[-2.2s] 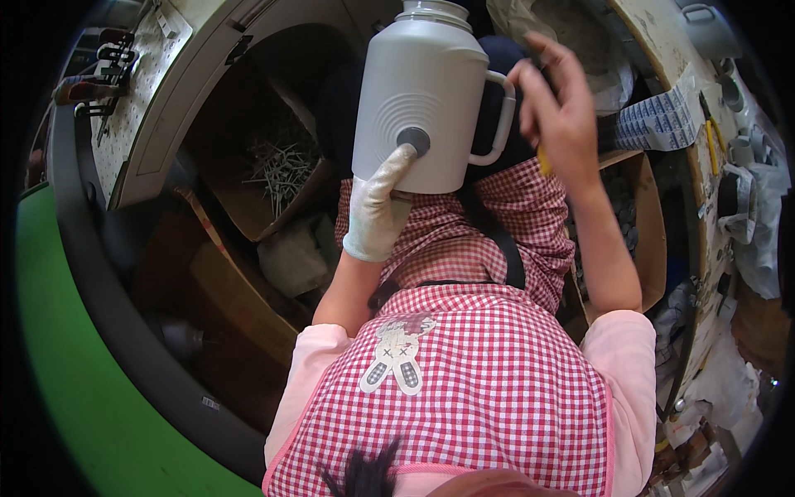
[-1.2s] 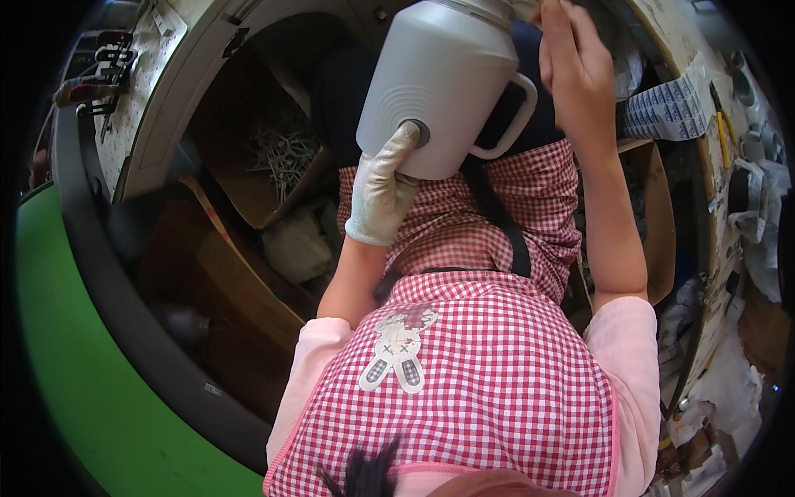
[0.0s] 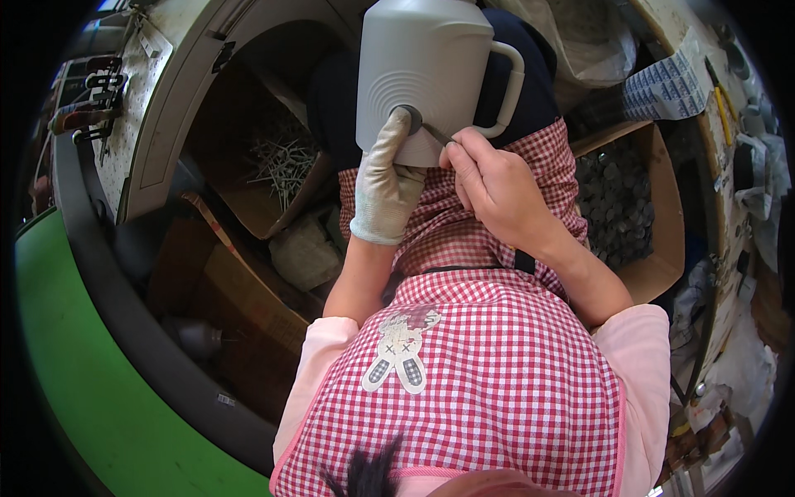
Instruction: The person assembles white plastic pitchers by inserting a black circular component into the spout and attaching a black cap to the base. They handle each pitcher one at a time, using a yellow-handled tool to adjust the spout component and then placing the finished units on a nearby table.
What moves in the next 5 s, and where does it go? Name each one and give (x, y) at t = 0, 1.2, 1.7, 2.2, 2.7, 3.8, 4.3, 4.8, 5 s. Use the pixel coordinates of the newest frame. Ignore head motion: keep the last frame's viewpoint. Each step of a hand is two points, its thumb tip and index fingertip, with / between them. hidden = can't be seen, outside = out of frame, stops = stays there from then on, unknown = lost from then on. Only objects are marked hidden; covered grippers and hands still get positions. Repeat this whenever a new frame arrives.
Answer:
white plastic pitcher: (420, 77) (448, 112) (460, 102) (471, 86) (479, 83) (405, 112) (409, 107) (418, 94) (441, 93)
yellow-handled knife: (440, 137) (576, 111) (598, 143) (603, 123) (614, 132) (455, 125) (522, 116) (580, 112) (563, 115)
dark round cap: (406, 119) (405, 160) (389, 145) (401, 127) (405, 139) (421, 112) (437, 106) (396, 145) (392, 155)
left hand: (393, 127)/(401, 109) (409, 166)/(401, 137) (390, 142)/(393, 118) (405, 139)/(396, 111) (409, 151)/(401, 114) (406, 137)/(421, 126) (434, 131)/(446, 141) (379, 155)/(382, 134) (383, 152)/(377, 131)
right hand: (450, 154)/(453, 159) (541, 63)/(520, 28) (537, 88)/(553, 27) (556, 44)/(562, 25) (577, 48)/(583, 23) (467, 141)/(437, 114) (485, 154)/(451, 114) (586, 33)/(554, 28) (581, 37)/(539, 24)

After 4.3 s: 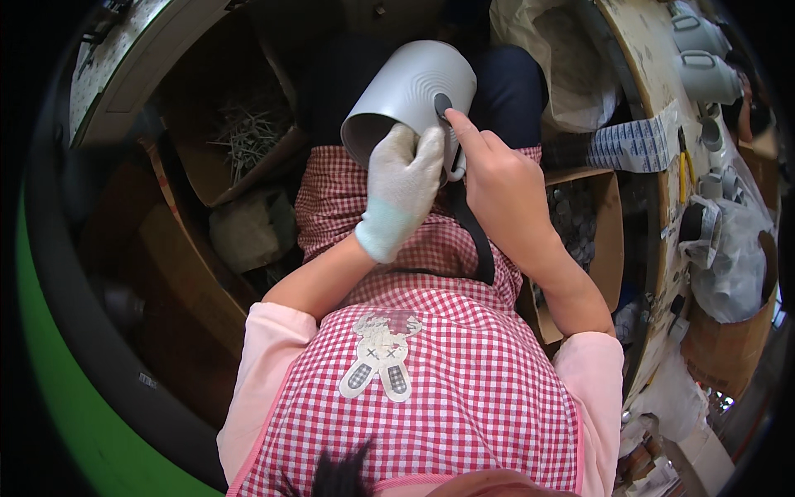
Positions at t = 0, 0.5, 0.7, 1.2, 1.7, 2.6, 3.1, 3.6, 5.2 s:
white plastic pitcher: (412, 99) (432, 90) (445, 96) (420, 65) hidden hidden hidden hidden hidden
white plastic pitcher: (122, 306) (122, 306) (122, 306) hidden hidden hidden hidden hidden (326, 150)
yellow-handled knife: (511, 136) (560, 147) (545, 145) (546, 115) (614, 99) (674, 91) (674, 91) (674, 91) (670, 71)
dark round cap: (443, 106) (405, 126) (395, 135) (375, 103) hidden hidden hidden hidden hidden
left hand: (436, 126)/(440, 140) (390, 129)/(389, 114) (394, 128)/(382, 111) (324, 77)/(338, 63) unknown
right hand: (472, 161)/(454, 116) (596, 83)/(564, 71) (593, 85)/(552, 64) (590, 38)/(542, 28) (642, 59)/(660, 71) (585, 65)/(584, 54) (592, 123)/(595, 109) (554, 100)/(556, 88) (652, 68)/(655, 67)

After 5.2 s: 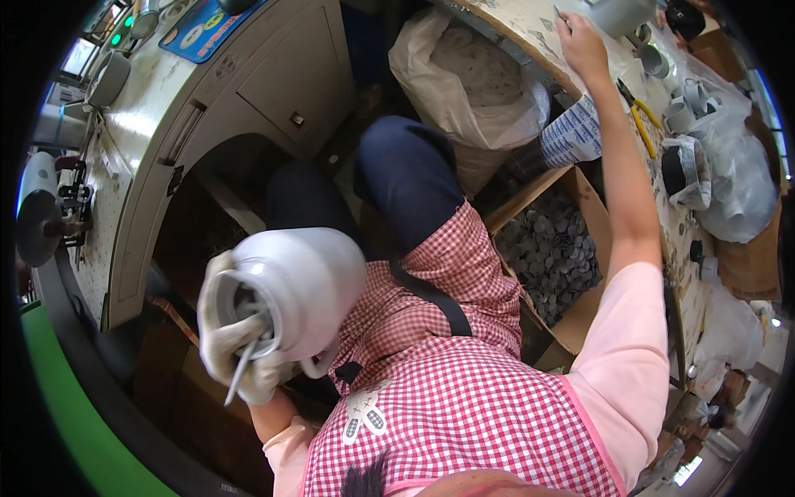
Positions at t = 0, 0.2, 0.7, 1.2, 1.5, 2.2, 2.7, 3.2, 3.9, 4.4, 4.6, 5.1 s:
white plastic pitcher: (292, 292) (219, 294) (289, 294) (288, 295) (279, 287) (179, 309) (221, 302) (251, 280) (254, 284) (247, 284) (259, 273) (262, 251)
yellow-handled knife: (564, 20) (529, 60) (348, 291) (360, 280) (401, 320) (559, 19) (567, 39) stops
translucent white sealing ring: hidden hidden hidden hidden hidden hidden hidden hidden hidden (298, 199) (269, 290) (289, 273)
white plastic sprue stick: (244, 363) (271, 352) (319, 333) (378, 327) (356, 342) hidden hidden hidden hidden hidden hidden hidden
left hand: (299, 365)/(258, 321) (298, 318)/(255, 283) (331, 329)/(297, 315) (368, 319)/(342, 316) (355, 317)/(331, 321) (184, 309)/(173, 319) (181, 312)/(181, 321) (196, 287)/(192, 281) (239, 314)/(173, 292) (307, 288)/(177, 270) (326, 291)/(206, 255) (339, 290)/(239, 235)
right hand: (545, 31)/(549, 25) (566, 23)/(570, 26) (377, 285)/(360, 261) (368, 273)/(405, 286) (364, 305)/(390, 324) (547, 26)/(555, 31) (466, 76)/(467, 77) (473, 115)/(474, 115) (501, 96)/(500, 101) (329, 203)/(283, 198) (312, 300)/(274, 295) (315, 275)/(298, 269)

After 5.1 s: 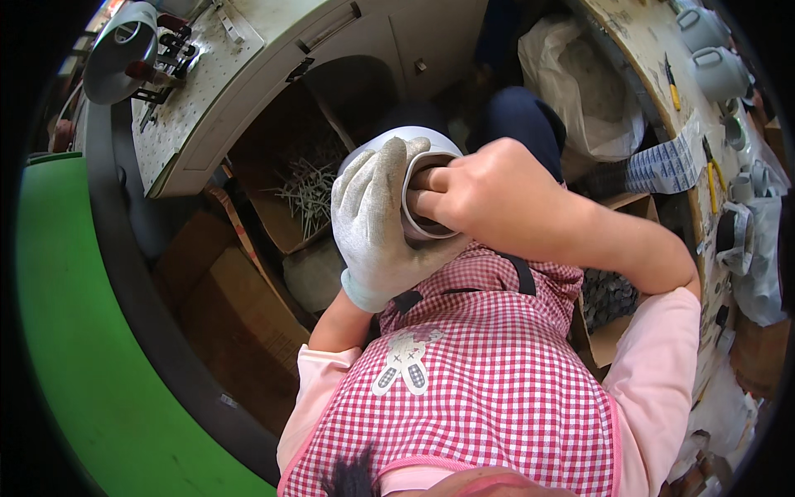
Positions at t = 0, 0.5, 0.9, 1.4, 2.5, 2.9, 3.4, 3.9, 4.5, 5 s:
white plastic pitcher: (122, 52) (122, 52) (122, 52) (122, 52) outside outside hidden hidden hidden hidden
white plastic pitcher: (410, 168) (411, 178) (463, 147) (452, 130) (487, 172) (494, 174) (493, 173) (453, 146) (457, 160) (459, 162)
dark round cap: hidden hidden hidden hidden hidden hidden hidden hidden (560, 220) (575, 212)
left hand: (464, 229)/(403, 142) (470, 232)/(413, 146) (333, 178)/(326, 170) (432, 193)/(445, 162) (432, 221)/(460, 186) (444, 213)/(464, 189) (432, 210)/(447, 188) (394, 204)/(417, 183) (412, 208)/(422, 188) (420, 209)/(431, 188)
right hand: (448, 207)/(435, 197) (468, 233)/(451, 219) (565, 121)/(552, 129) outside unknown

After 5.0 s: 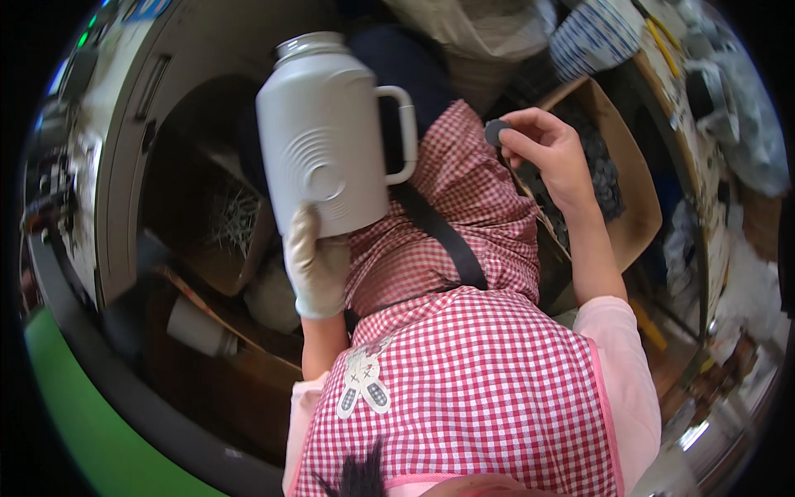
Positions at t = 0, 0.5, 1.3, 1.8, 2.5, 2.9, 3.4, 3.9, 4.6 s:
white plastic pitcher: (323, 139) (297, 158) (303, 162) (305, 161) (308, 143) (298, 128) (254, 159) (269, 200) (293, 210)
yellow-handled knife: outside outside outside outside outside outside outside (510, 8) (437, 119)
dark round cap: (496, 133) (369, 189) (362, 183) (368, 182) (326, 167) (293, 162) (287, 163) (301, 168) (310, 210)
left hand: (297, 214)/(307, 182) (359, 205)/(352, 179) (356, 194)/(340, 170) (356, 195)/(343, 172) (323, 185)/(315, 158) (301, 163)/(288, 139) (278, 190)/(287, 158) (294, 201)/(305, 170) (295, 230)/(309, 199)
right hand: (499, 134)/(494, 120) (372, 185)/(380, 174) (360, 178)/(373, 169) (375, 180)/(392, 170) (341, 174)/(379, 128) outside outside (374, 172)/(305, 171) (418, 17)/(411, 13)

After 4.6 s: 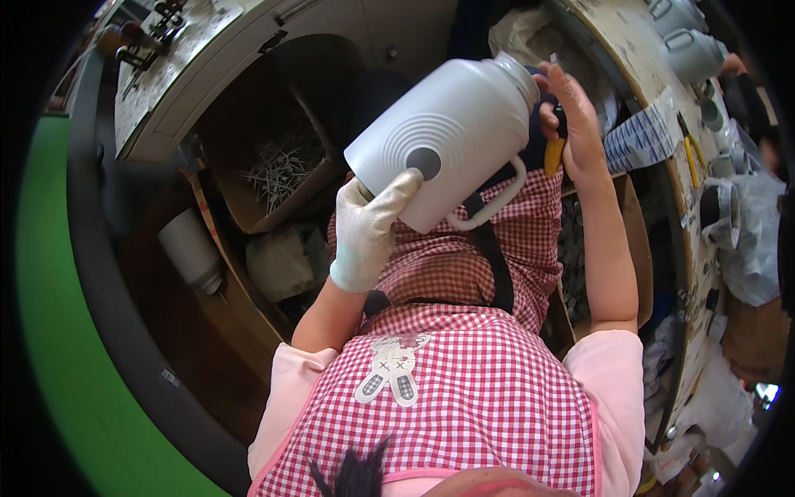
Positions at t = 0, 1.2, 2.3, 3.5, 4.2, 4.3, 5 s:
white plastic pitcher: (445, 139) hidden hidden (145, 1) stops
white plastic pitcher: (191, 250) (191, 250) (191, 250) (420, 189) (374, 211) (326, 194) (357, 206)
yellow-handled knife: (556, 137) hidden (658, 78) (658, 78) (663, 82) (665, 82) (419, 148)
right hand: (563, 76)/(539, 75) (637, 58)/(655, 63) (566, 116)/(562, 107) (501, 123)/(464, 108) (654, 85)/(663, 94) (662, 81)/(666, 91) (444, 163)/(433, 135)

